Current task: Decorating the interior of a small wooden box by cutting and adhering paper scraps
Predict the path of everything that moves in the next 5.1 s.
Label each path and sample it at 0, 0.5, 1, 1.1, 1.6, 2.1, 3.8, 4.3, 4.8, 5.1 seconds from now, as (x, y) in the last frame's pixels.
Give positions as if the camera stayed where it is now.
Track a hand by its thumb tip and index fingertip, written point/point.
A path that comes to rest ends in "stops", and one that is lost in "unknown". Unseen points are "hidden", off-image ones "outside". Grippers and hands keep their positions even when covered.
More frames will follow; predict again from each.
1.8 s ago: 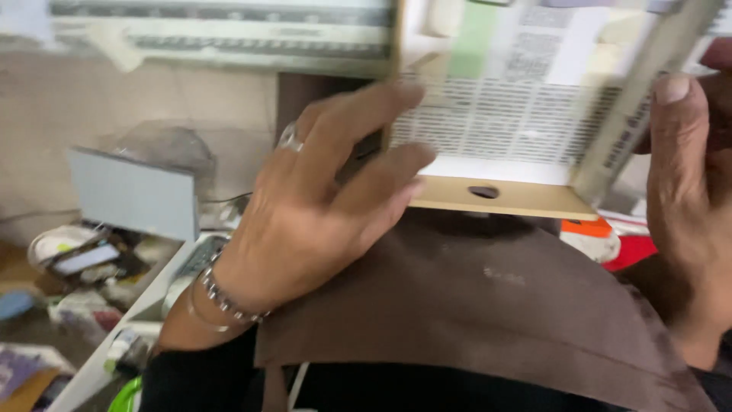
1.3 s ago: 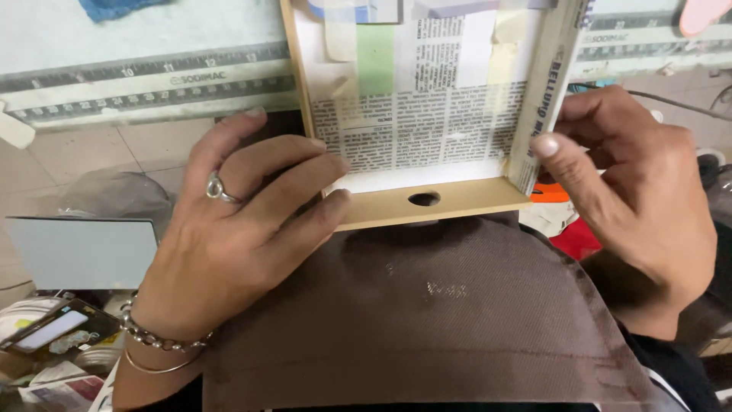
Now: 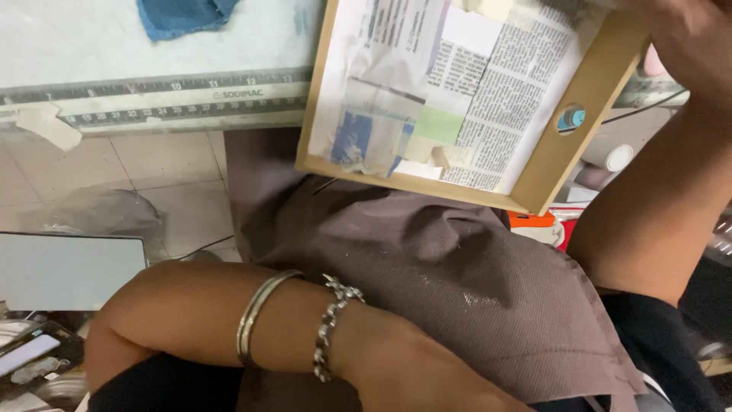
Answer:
wooden box lined with newspaper: hidden hidden (457, 94) (440, 110) (440, 110) (454, 65) (467, 76) (469, 80) (462, 81) (471, 87)
newspaper strip with blue patch: (389, 74) (389, 74) (389, 74) (389, 74) (354, 82) (371, 72) (365, 91) (369, 100) (397, 115) (382, 128)
pink-handled scissors: hidden hidden hidden hidden hidden hidden (688, 3) (632, 81) (610, 94) (529, 102)
left hand: (554, 395)/(613, 400) outside (399, 411)/(459, 395) (300, 390)/(400, 379) (337, 243)/(317, 220) (319, 175)/(291, 135) (319, 78)/(329, 70) (322, 75)/(332, 68) (393, 141)/(372, 82) (408, 125)/(395, 108)

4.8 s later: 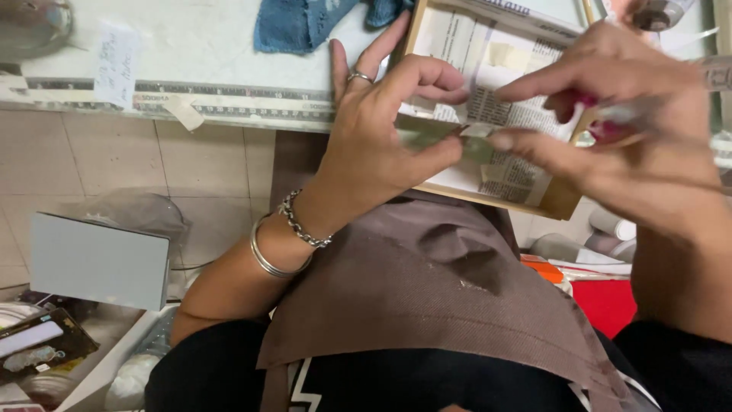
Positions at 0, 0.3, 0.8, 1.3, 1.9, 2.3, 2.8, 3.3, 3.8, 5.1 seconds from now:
newspaper strip with blue patch: (475, 112) (458, 123) (462, 117) (444, 124) (450, 120) (453, 123) (446, 120) (444, 122) stops
pink-handled scissors: (612, 117) (558, 119) (565, 96) (583, 98) (577, 112) (574, 118) (530, 146) (520, 143) (518, 142) (538, 130)
small torn newspaper scrap: hidden (487, 118) (492, 119) (497, 116) (537, 51) (560, 14) stops
left hand: (458, 140)/(454, 95) (470, 130)/(463, 117) (480, 137)/(468, 122) (473, 132)/(465, 133) (432, 122)/(427, 111) (426, 122)/(422, 124) (422, 123)/(411, 129) (419, 128)/(400, 132) (417, 124)/(400, 133) (412, 127)/(412, 134)
right hand: (496, 135)/(510, 88) (487, 106)/(503, 119) (498, 99)/(506, 113) (515, 98)/(517, 103) (598, 8)/(590, 2) (591, 189)/(553, 103) (567, 201)/(524, 132) (559, 195)/(517, 128) (553, 192)/(514, 126) (559, 153)/(530, 110)

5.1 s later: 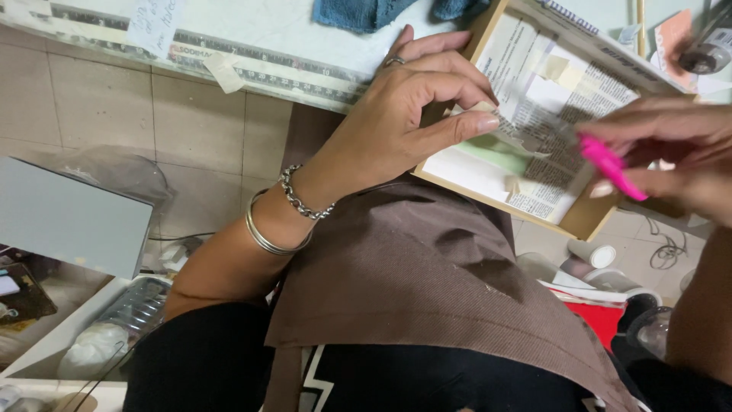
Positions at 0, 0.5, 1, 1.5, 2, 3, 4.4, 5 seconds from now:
wooden box lined with newspaper: (554, 121) (561, 131) (544, 116) (538, 77) (530, 84) (526, 78) (530, 77) (527, 83)
newspaper strip with blue patch: (507, 130) (498, 99) (498, 99) (511, 58) (511, 55) (510, 56) (512, 48) (512, 58)
left hand: (492, 124)/(481, 131) (452, 175)/(458, 140) (446, 123)/(439, 113) (421, 120)/(428, 110) (417, 118)/(426, 118) (418, 111)/(426, 110) (414, 117)/(422, 109) (417, 107)/(421, 108)

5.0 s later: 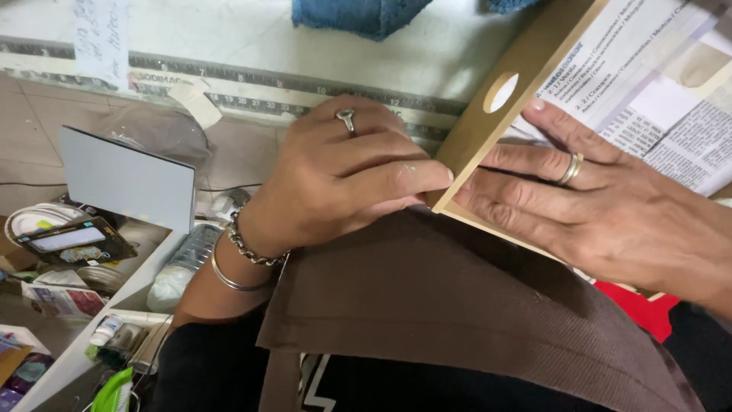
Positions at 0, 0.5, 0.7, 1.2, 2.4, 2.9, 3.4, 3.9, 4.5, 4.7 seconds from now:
wooden box lined with newspaper: (618, 132) (622, 135) (625, 134) (643, 134) outside (643, 150) (680, 142) (700, 151) (679, 155) (684, 154)
newspaper strip with blue patch: (600, 74) (611, 76) (596, 75) (610, 69) (624, 113) (580, 130) (610, 96) (627, 95) (641, 117) (638, 106)
left hand: (432, 182)/(441, 172) (441, 187)/(444, 175) (442, 171)/(448, 165) (453, 156)/(479, 157) (472, 214)/(501, 167) (457, 171)/(493, 171) (495, 220)/(512, 197) (501, 217)/(499, 200) (501, 219)/(496, 211) (502, 225)/(497, 212)
right hand: (522, 210)/(466, 192) (533, 201)/(473, 196) (516, 204)/(478, 191) (471, 167)/(500, 176) (520, 123)/outside (539, 143)/(572, 55) (725, 163)/(678, 133) (723, 107)/(724, 59) outside (639, 113)/outside

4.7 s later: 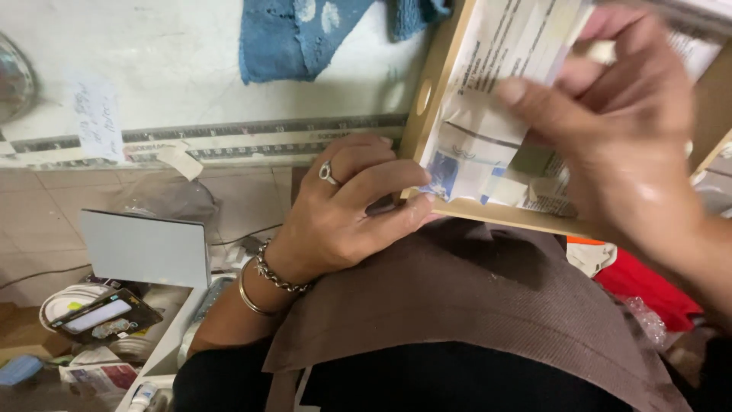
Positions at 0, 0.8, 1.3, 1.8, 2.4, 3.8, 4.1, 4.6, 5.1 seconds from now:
wooden box lined with newspaper: (555, 114) (566, 113) (567, 116) (562, 120) (551, 128) (551, 103) (545, 101) (546, 102) (559, 102)
newspaper strip with blue patch: (498, 86) (524, 83) (513, 95) (511, 86) (497, 99) (420, 350) (222, 384) (160, 236) (342, 135)
left hand: (440, 206)/(426, 195) (441, 203)/(428, 200) (440, 200)/(432, 200) (438, 200)/(430, 200) (428, 191)/(423, 192) (407, 291)/(405, 278) (180, 355)/(271, 300) (233, 270)/(266, 218) (318, 170)/(301, 150)
right hand: (514, 90)/(576, 37) (497, 120)/(512, 113) (490, 125)/(491, 83) (472, 107)/(478, 72) (502, 109)/(491, 128) (490, 269)/(437, 168) (476, 257)/(432, 157) (471, 266)/(422, 163) (475, 289)/(421, 143)

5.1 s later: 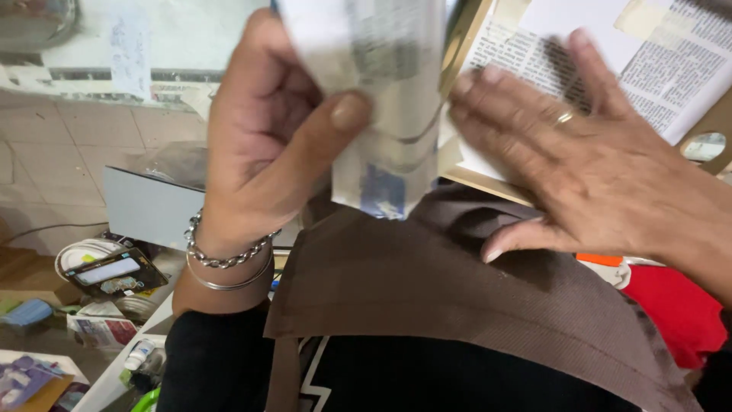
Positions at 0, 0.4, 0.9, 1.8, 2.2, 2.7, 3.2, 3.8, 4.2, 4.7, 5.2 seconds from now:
wooden box lined with newspaper: (595, 97) (573, 126) stops
newspaper strip with blue patch: (377, 74) (537, 80) (546, 54) (543, 42) (555, 48) (544, 48) (541, 45) outside outside hidden hidden
pink-handled scissors: hidden hidden hidden hidden hidden hidden hidden outside outside outside (638, 216)
left hand: (351, 101)/(338, 78) (479, 107)/(477, 85) (411, 108)/(412, 93) (460, 185)/(428, 134) (455, 126)/(472, 110) (463, 109)/(449, 106) (456, 104)/(437, 120) (508, 169)/(502, 8) (589, 118)/(575, 85) unknown
right hand: (486, 260)/(451, 110) (504, 121)/(505, 46) (489, 106)/(520, 59) (487, 96)/(508, 47) (483, 100)/(512, 64) (483, 97)/(510, 41) (473, 113)/(506, 41) (540, 136)/outside unknown

